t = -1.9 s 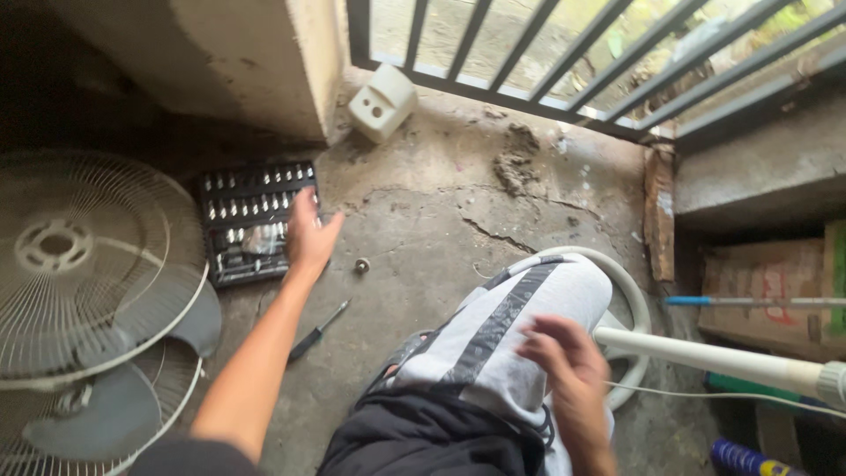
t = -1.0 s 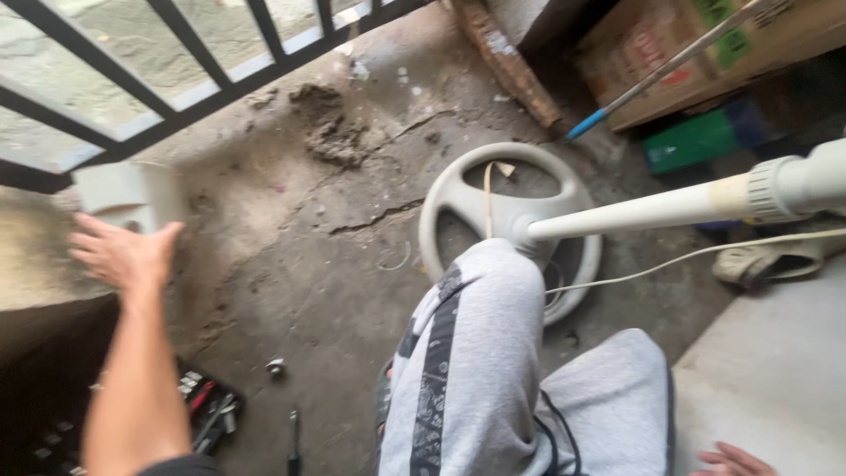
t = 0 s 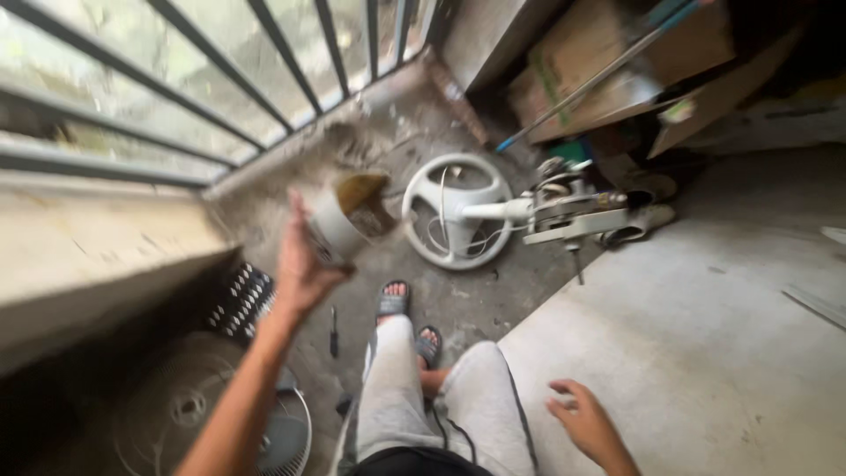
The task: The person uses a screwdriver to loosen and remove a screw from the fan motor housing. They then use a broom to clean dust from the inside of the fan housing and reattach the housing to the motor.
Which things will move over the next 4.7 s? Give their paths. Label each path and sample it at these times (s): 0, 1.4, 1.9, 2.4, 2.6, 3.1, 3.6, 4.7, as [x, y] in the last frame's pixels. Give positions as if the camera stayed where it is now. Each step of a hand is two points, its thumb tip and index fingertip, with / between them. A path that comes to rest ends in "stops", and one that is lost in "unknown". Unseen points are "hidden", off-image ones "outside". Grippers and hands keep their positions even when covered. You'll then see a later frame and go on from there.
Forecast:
light gray plastic fan motor housing: [349, 219] [297, 400] [299, 347] [262, 334] [258, 332] [258, 335] [259, 336] [233, 337]
blue broom with black bristles and metal handle: [611, 66] [507, 46] [486, 33] [296, 144] [212, 250] [224, 286] [212, 285] [188, 253]
left hand: [345, 270]/[285, 186] [368, 405]/[252, 406] [312, 392]/[196, 392] [233, 388]/[140, 393] [219, 372]/[131, 377] [214, 359]/[134, 344] [218, 357]/[136, 341] [203, 348]/[129, 341]
right hand: [543, 394]/[547, 378] [512, 60]/[539, 40] [469, 22]/outside [295, 177]/[287, 140] [244, 252]/[208, 230] [247, 289]/[225, 277] [238, 279]/[220, 274] [211, 249]/[192, 241]

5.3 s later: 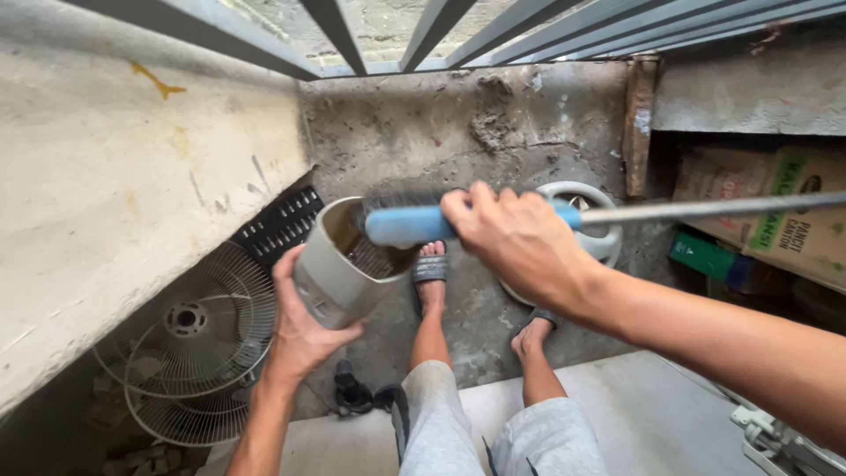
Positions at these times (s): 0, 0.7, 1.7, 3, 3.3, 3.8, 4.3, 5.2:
light gray plastic fan motor housing: [346, 263] [362, 265] [382, 268] [363, 258] [352, 246] [381, 244] [404, 249] [390, 269]
blue broom with black bristles and metal handle: [443, 222] [454, 227] [459, 219] [447, 233] [463, 248] [464, 262] [485, 254] [468, 218]
left hand: [365, 322]/[301, 242] [380, 321]/[313, 244] [391, 330]/[327, 249] [363, 318]/[324, 261] [374, 310]/[318, 253] [388, 303]/[340, 240] [401, 313]/[371, 230] [385, 334]/[330, 244]
right hand: [472, 225]/[468, 201] [492, 229]/[482, 202] [496, 213]/[482, 190] [467, 235]/[463, 221] [508, 255]/[504, 238] [497, 258]/[489, 239] [490, 259]/[481, 237] [500, 219]/[496, 199]

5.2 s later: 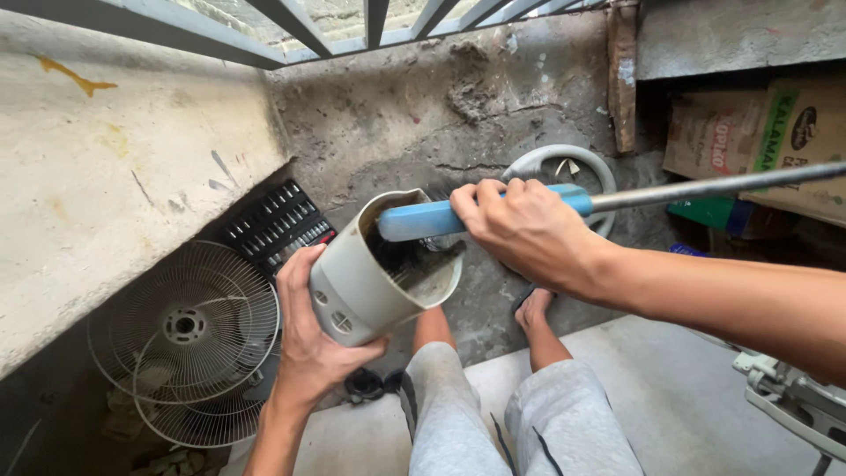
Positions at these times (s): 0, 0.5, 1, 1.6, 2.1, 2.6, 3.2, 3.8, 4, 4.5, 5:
light gray plastic fan motor housing: [379, 271] [364, 269] [339, 264] [365, 285] [358, 287] [339, 281] [359, 295] [367, 286] [346, 270] [348, 253] [348, 238]
blue broom with black bristles and metal handle: [456, 216] [494, 196] [446, 277] [413, 252] [431, 291] [451, 239] [442, 250] [437, 247] [472, 163] [480, 123] [446, 197]
left hand: [380, 336]/[315, 250] [377, 331]/[288, 265] [372, 328]/[281, 265] [369, 354]/[305, 259] [364, 345]/[299, 254] [347, 352]/[289, 250] [340, 359]/[322, 250] [347, 344]/[322, 250] [333, 327]/[305, 242] [349, 311]/[309, 223] [362, 287]/[314, 244]
right hand: [490, 215]/[484, 195] [530, 228]/[519, 172] [519, 284]/[485, 255] [448, 260]/[419, 236] [474, 303]/[449, 276] [499, 265]/[471, 219] [475, 270]/[442, 237] [450, 246]/[444, 224] [513, 197]/[513, 162] [508, 163]/[506, 130] [484, 215]/[486, 189]

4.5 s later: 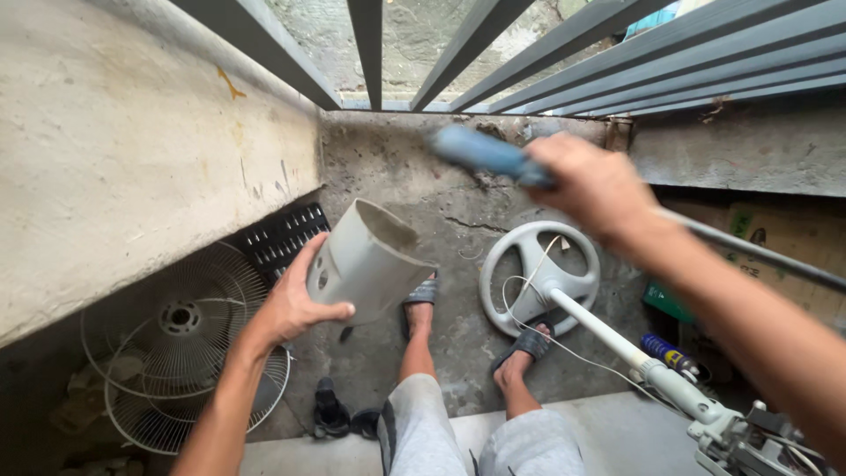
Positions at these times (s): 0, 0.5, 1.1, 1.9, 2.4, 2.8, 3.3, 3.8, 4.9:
light gray plastic fan motor housing: [365, 262] [371, 244] [348, 241] [355, 245] [345, 234] [323, 247] [336, 278] [356, 286] [317, 120]
blue broom with black bristles and metal handle: [502, 159] [463, 221] [457, 221] [478, 202] [467, 215] [519, 177] [523, 264] [457, 303] [686, 183]
left hand: [358, 315]/[333, 230] [372, 296]/[345, 240] [365, 292]/[316, 251] [362, 291]/[328, 257] [361, 286]/[317, 251] [319, 304]/[265, 236] [281, 327]/[302, 241] [304, 312]/[315, 209] [328, 175]/[362, 108]
right hand: [522, 195]/[523, 167] [495, 241]/[499, 218] [479, 254]/[484, 222] [500, 228]/[503, 203] [493, 249]/[497, 221] [550, 217]/[570, 191] [553, 315]/[572, 272] [487, 351]/[506, 320] [699, 253]/[728, 218]

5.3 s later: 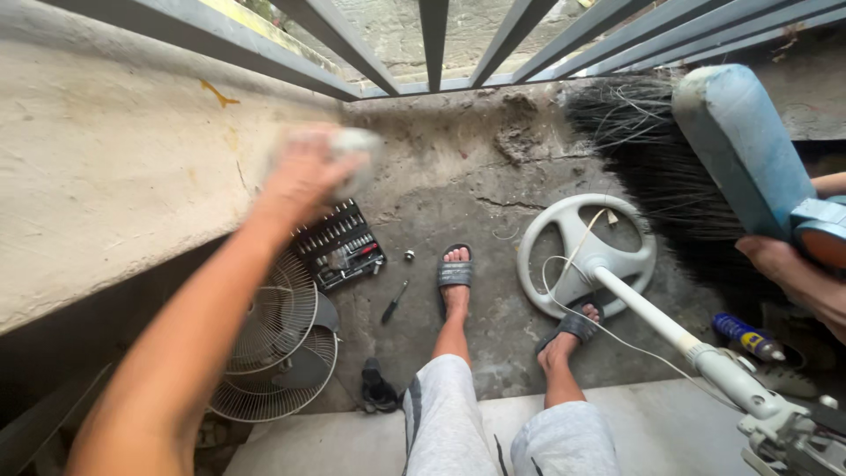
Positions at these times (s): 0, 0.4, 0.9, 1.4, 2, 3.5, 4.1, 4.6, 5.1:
light gray plastic fan motor housing: [346, 156] [379, 136] [313, 197] [329, 187] [351, 246] [389, 250] [375, 262] [385, 282] [351, 265]
blue broom with black bristles and metal handle: [738, 165] [716, 162] [548, 217] [496, 243] [566, 218] [552, 274] [462, 233] [543, 111] [562, 133]
left hand: [345, 199]/[374, 158] [352, 199]/[365, 128] [295, 246]/[329, 196] [302, 240]/[326, 178] [281, 250]/[319, 228] [349, 254]/[341, 218] [327, 258]/[365, 249] [323, 257]/[368, 237] [292, 251]/[335, 210]
right hand: [749, 268]/[744, 253] [737, 247]/[740, 235] [578, 264]/[591, 245] [517, 267]/[522, 236] [589, 270]/[600, 238] [463, 262]/[460, 237] [500, 257]/[513, 224] [562, 163]/[602, 143] [593, 198]/[626, 176]

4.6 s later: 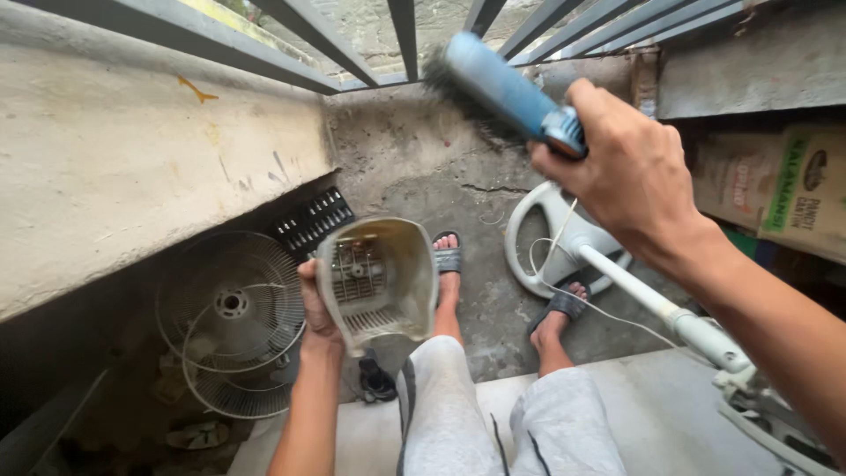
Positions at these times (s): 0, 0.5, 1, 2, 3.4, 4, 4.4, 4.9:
light gray plastic fan motor housing: [377, 282] [340, 266] [354, 239] [347, 258] [346, 249] [378, 265] [346, 245] [340, 266]
blue broom with black bristles and metal handle: [516, 99] [534, 122] [440, 257] [461, 274] [496, 213] [452, 258] [506, 205] [442, 251]
left hand: [312, 260]/[358, 237] [278, 256]/[322, 212] [293, 263]/[331, 214] [347, 320]/[302, 224] [346, 307]/[303, 236] [368, 327]/[342, 255] [345, 301]/[305, 232] [357, 324]/[295, 264]
right hand: [539, 152]/[579, 129] [570, 188]/[604, 162] [465, 294]/[489, 243] [517, 298]/[514, 249] [528, 243]/[530, 216] [465, 267]/[451, 250] [527, 232]/[528, 207] [476, 274]/[487, 239]

